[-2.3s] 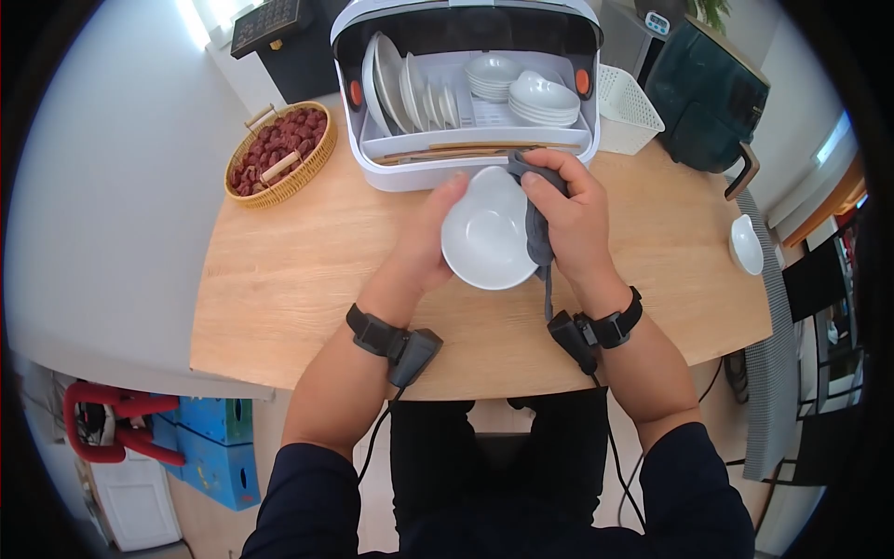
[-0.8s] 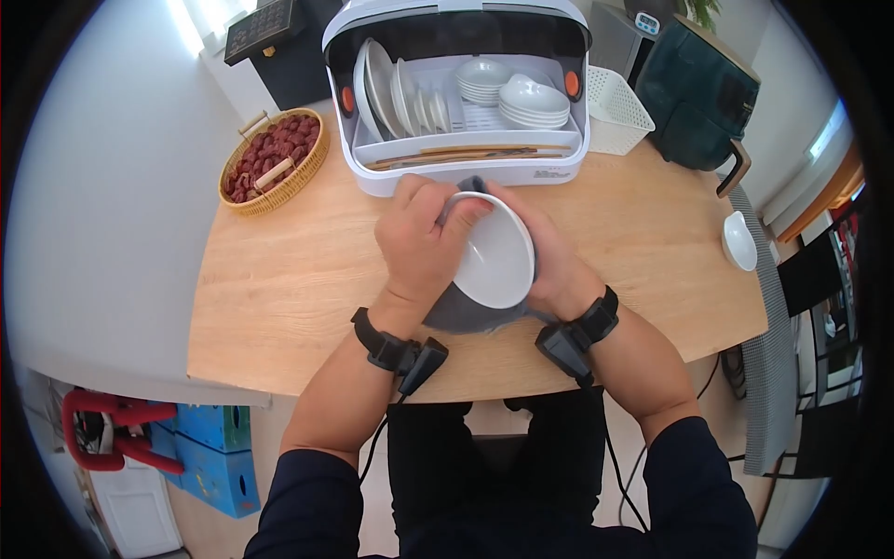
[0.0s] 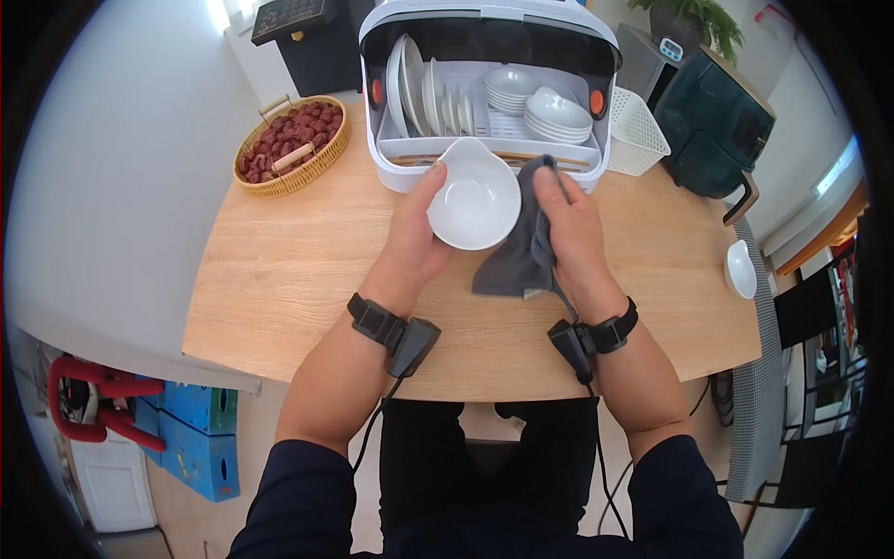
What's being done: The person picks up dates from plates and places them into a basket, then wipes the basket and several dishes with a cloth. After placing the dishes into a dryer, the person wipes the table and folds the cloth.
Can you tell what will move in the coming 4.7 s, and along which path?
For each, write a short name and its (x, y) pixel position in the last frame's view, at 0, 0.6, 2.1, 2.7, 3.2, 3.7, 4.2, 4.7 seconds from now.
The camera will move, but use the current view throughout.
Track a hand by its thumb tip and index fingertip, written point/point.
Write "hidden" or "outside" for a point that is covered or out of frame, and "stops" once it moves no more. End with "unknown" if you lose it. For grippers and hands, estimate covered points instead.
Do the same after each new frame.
white bowl with tab handle: (474, 197) (473, 197) (560, 105) stops
white bowl with tab handle: (740, 270) (740, 270) (740, 270) (745, 266) (663, 211) (452, 172) (518, 206) (531, 235)
gray cloth: (524, 245) (539, 219) (616, 186) (727, 319) (700, 282) (531, 230) (519, 247) (524, 236)
right hand: (531, 183)/(518, 177) (497, 254)/(492, 239) (591, 140)/(596, 136) (731, 292)/(738, 292) (661, 260)/(669, 248) (497, 242)/(501, 224) (513, 227)/(509, 209) (534, 216)/(529, 206)

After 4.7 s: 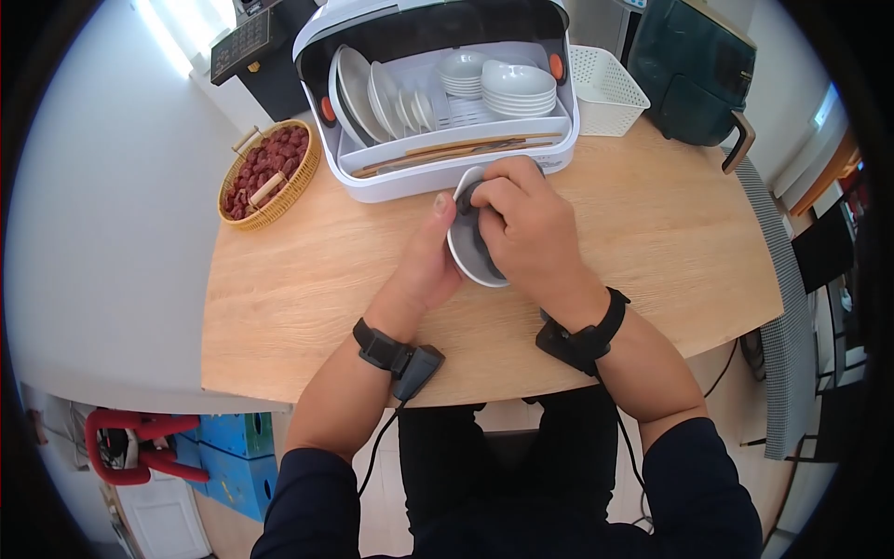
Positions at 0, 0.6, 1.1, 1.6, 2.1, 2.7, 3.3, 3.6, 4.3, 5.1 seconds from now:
white bowl with tab handle: (476, 233) (472, 231) (443, 214) (466, 229) (470, 283) (436, 209) (449, 213) (448, 237) (448, 212) (411, 197)
gray cloth: (483, 231) (485, 229) (513, 219) (509, 225) (496, 226) (477, 272) (519, 247) (473, 209) (464, 265) (517, 222)
left hand: (440, 184)/(487, 188) (442, 188)/(487, 192) (390, 175)/(446, 163) (457, 207)/(463, 206) (491, 233)/(493, 235) (415, 178)/(409, 201) (413, 178)/(460, 168) (419, 182)/(467, 173) (408, 183)/(468, 172) (373, 172)/(412, 155)
right hand: (491, 208)/(482, 198) (479, 240)/(472, 231) (496, 189)/(489, 167) (496, 200)/(502, 165) (489, 193)/(449, 190) (484, 177)/(455, 184) (511, 162)/(511, 150) (468, 236)/(461, 213) (468, 206)/(451, 199) (492, 199)/(489, 191)

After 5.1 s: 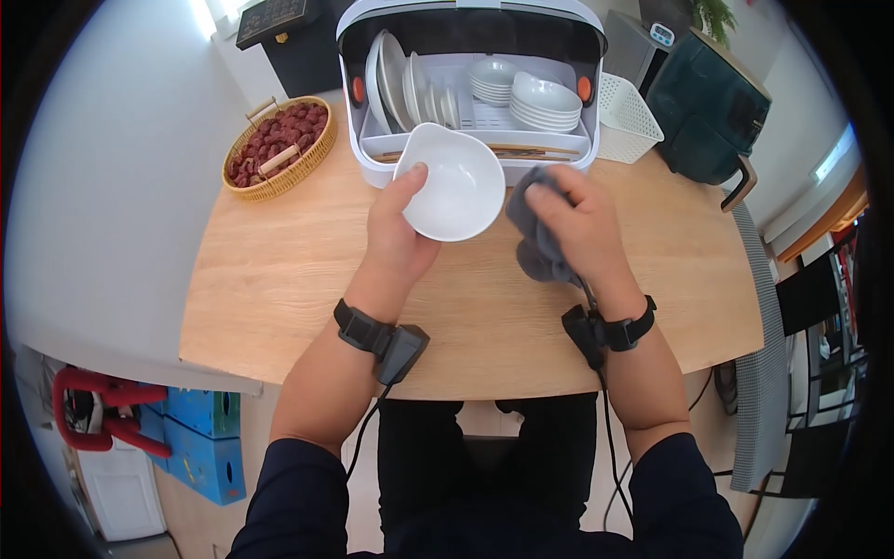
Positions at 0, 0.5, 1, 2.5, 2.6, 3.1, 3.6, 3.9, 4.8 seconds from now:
white bowl with tab handle: (451, 183) (467, 178) (461, 175) (461, 202) (448, 218) (480, 199) (457, 183) (427, 200) (505, 197)
gray cloth: (539, 226) (517, 217) (543, 198) (539, 157) (537, 156) (524, 222) (515, 215) (495, 210) (542, 246)
left hand: (409, 155)/(446, 147) (444, 170)/(465, 165) (416, 158)/(447, 153) (488, 200)/(514, 200) (473, 205)/(495, 213) (469, 173)/(482, 176) (441, 171)/(452, 168) (465, 186)/(484, 175) (447, 167)/(490, 168)
right hand: (520, 201)/(516, 193) (507, 196)/(509, 167) (537, 193)/(533, 174) (516, 239)/(506, 165) (491, 261)/(477, 184) (496, 231)/(509, 157) (500, 214)/(506, 170) (467, 263)/(465, 218) (531, 175)/(527, 158)

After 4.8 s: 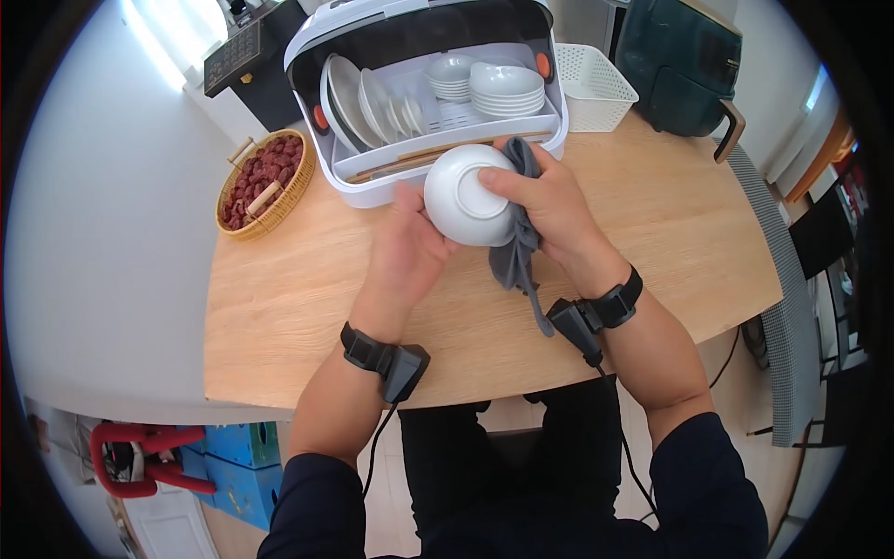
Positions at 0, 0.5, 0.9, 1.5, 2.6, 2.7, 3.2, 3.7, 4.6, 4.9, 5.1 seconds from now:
white bowl with tab handle: (471, 196) (452, 216) (453, 199) (455, 175) (442, 224) (445, 228) (466, 225) (460, 239) (454, 230) (456, 228) (465, 241)
gray cloth: (517, 238) (495, 155) (503, 153) (487, 272) (446, 252) (450, 255) (460, 252) (463, 223) (453, 234) (477, 246) (459, 199)
left hand: (406, 178)/(453, 169) (436, 207)/(459, 185) (463, 219)/(468, 191) (482, 234)/(475, 210) (388, 175)/(454, 177) (397, 177)/(462, 179) (417, 185)/(480, 190) (410, 181)/(471, 180) (406, 178)/(467, 180) (412, 178)/(468, 182) (415, 177)/(473, 177)
right hand: (488, 169)/(488, 151) (461, 212)/(450, 178) (453, 228)/(444, 188) (487, 162)/(463, 172) (454, 255)/(439, 217) (460, 259)/(446, 239) (467, 254)/(455, 235) (471, 228)/(470, 217) (461, 229)/(446, 211) (490, 254)/(471, 244) (473, 210)/(461, 195)

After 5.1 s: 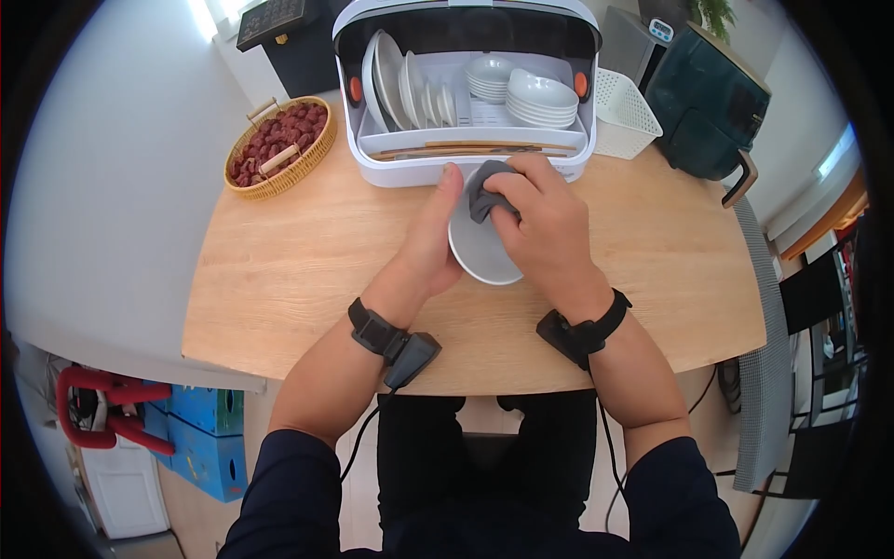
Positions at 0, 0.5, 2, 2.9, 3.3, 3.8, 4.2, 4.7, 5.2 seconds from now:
white bowl with tab handle: (485, 235) (479, 207) (459, 177) (483, 179) (492, 210) (447, 177) (460, 181) (549, 80) (538, 85)
gray cloth: (489, 193) (477, 238) (501, 262) (495, 265) (512, 244) (538, 264) (520, 268) (594, 164) (593, 167)
left hand: (450, 164)/(503, 175) (447, 167)/(486, 167) (429, 158)/(426, 155) (449, 190)/(474, 142) (466, 185)/(506, 167) (378, 149)/(431, 132) (387, 149)/(448, 143) (400, 155)/(435, 160) (409, 159)/(431, 164)
right hand: (500, 206)/(493, 189) (484, 240)/(468, 222) (518, 166)/(479, 176) (478, 233)/(473, 207) (504, 205)/(504, 179) (517, 230)/(508, 203) (495, 239)/(489, 215) (571, 105)/(568, 104) (569, 110)/(565, 94)

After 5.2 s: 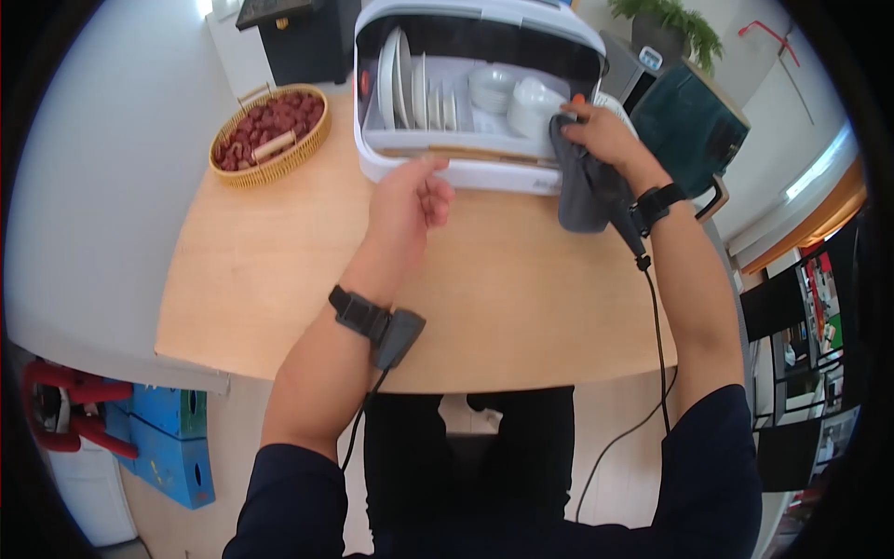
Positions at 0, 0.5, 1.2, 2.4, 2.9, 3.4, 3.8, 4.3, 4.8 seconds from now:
gray cloth: (584, 182) (572, 252) (537, 257) (509, 61) (500, 188) (589, 242) (405, 342) (519, 268) (517, 238)
tinted dish dryer lid: (483, 38) (483, 38) (483, 38) (476, 30) (485, 79) (485, 93) stops
left hand: (425, 159)/(443, 166) (411, 152)/(427, 153) (450, 169)/(465, 173) (321, 325)/(325, 316) (325, 325)/(327, 318) (319, 325)/(321, 315) (276, 319)/(278, 308) (277, 330)/(285, 309) (569, 283)/(567, 242)
right hand: (569, 129)/(565, 113) (566, 260)/(576, 220) (536, 267)/(530, 234) (497, 37)/(502, 21) (487, 157)/(497, 141) (583, 216)/(576, 211) (425, 356)/(411, 335) (520, 244)/(505, 222) (617, 231)/(609, 214)

